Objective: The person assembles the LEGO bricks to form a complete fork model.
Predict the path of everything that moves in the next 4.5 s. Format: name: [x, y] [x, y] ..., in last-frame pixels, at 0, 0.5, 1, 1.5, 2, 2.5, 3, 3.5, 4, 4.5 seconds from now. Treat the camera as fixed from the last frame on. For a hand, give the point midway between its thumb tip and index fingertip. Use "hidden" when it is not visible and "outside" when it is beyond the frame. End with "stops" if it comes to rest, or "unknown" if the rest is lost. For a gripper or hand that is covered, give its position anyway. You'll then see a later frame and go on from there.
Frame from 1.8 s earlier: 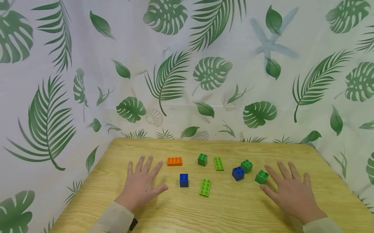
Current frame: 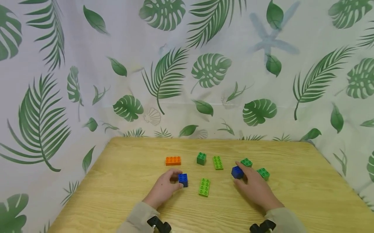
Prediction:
blue square brick: [183, 180] [186, 185] [194, 195] [204, 203] [205, 204] [204, 205] [205, 209] stops
blue square brick: [237, 172] [239, 176] [238, 178] [235, 180] [224, 189] [211, 198] [207, 199] stops
left hand: [189, 173] [192, 177] [200, 189] [208, 195] [210, 196] [209, 197] [209, 198] [209, 198] [209, 193] [210, 187]
right hand: [236, 165] [237, 168] [237, 170] [235, 171] [225, 179] [214, 188] [210, 189] [208, 189] [209, 188] [212, 188]

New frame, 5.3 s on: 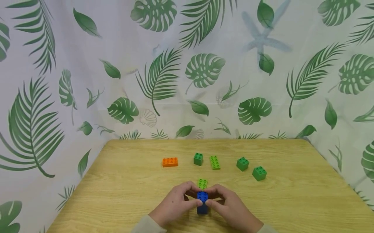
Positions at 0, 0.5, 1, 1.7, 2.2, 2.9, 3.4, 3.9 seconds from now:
blue square brick: [202, 210] [202, 210] [203, 209] [176, 198] [153, 185] [137, 176] [135, 179] [135, 179]
blue square brick: [202, 198] [203, 198] [203, 197] [176, 189] [153, 176] [136, 168] [134, 171] [134, 171]
left hand: [207, 188] [207, 189] [207, 190] [183, 180] [161, 167] [145, 161] [147, 158] [158, 161]
right hand: [208, 189] [208, 189] [208, 188] [212, 186] [216, 184] stops

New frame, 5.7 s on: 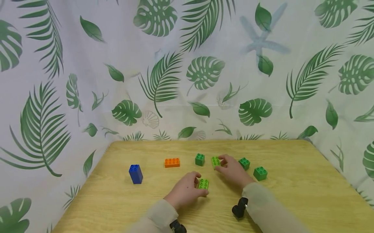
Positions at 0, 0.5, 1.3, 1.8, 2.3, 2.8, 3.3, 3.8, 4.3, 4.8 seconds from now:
lime green flat plate: [203, 186] [205, 191] [197, 202] stops
lime green flat plate: [216, 162] [217, 162] [215, 164] [218, 175] [220, 189] [218, 201] stops
left hand: [209, 178] [210, 186] [200, 196] stops
right hand: [220, 158] [220, 157] [221, 162] [224, 170] [225, 181] [223, 193] [222, 194] [222, 193] [222, 193] [225, 187]

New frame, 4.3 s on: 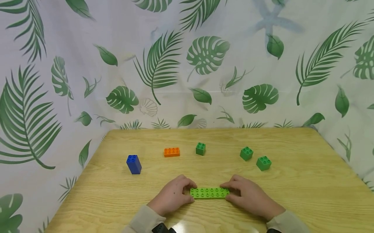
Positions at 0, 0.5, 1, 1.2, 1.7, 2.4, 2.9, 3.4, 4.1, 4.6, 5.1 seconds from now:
green square brick: [264, 163] [264, 163] [264, 163] [264, 163] [264, 163] [263, 164] [259, 167] [246, 174] [229, 186] [227, 189] [226, 189]
right hand: [224, 185] [227, 179] [260, 154] [264, 152] [263, 156] [261, 157] [257, 158] [246, 164] [230, 176] [228, 179] [227, 180]

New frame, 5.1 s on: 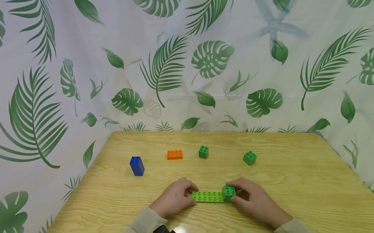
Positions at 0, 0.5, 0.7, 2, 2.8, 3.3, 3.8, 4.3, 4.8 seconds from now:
right hand: [229, 184] [229, 184] [229, 184] [228, 184] [229, 181] [240, 168] [250, 157] [252, 151] [250, 151]

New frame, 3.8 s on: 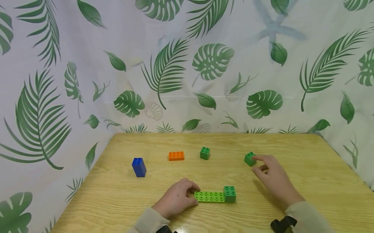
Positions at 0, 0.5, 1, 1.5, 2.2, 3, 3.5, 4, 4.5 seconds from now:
green square brick: [250, 159] [250, 159] [250, 158] [248, 161] [239, 167] [221, 182] [218, 190] [216, 192] [215, 193]
right hand: [251, 157] [253, 152] [251, 152] [248, 154] [241, 159] [224, 173] [220, 180] [218, 183] [217, 184]

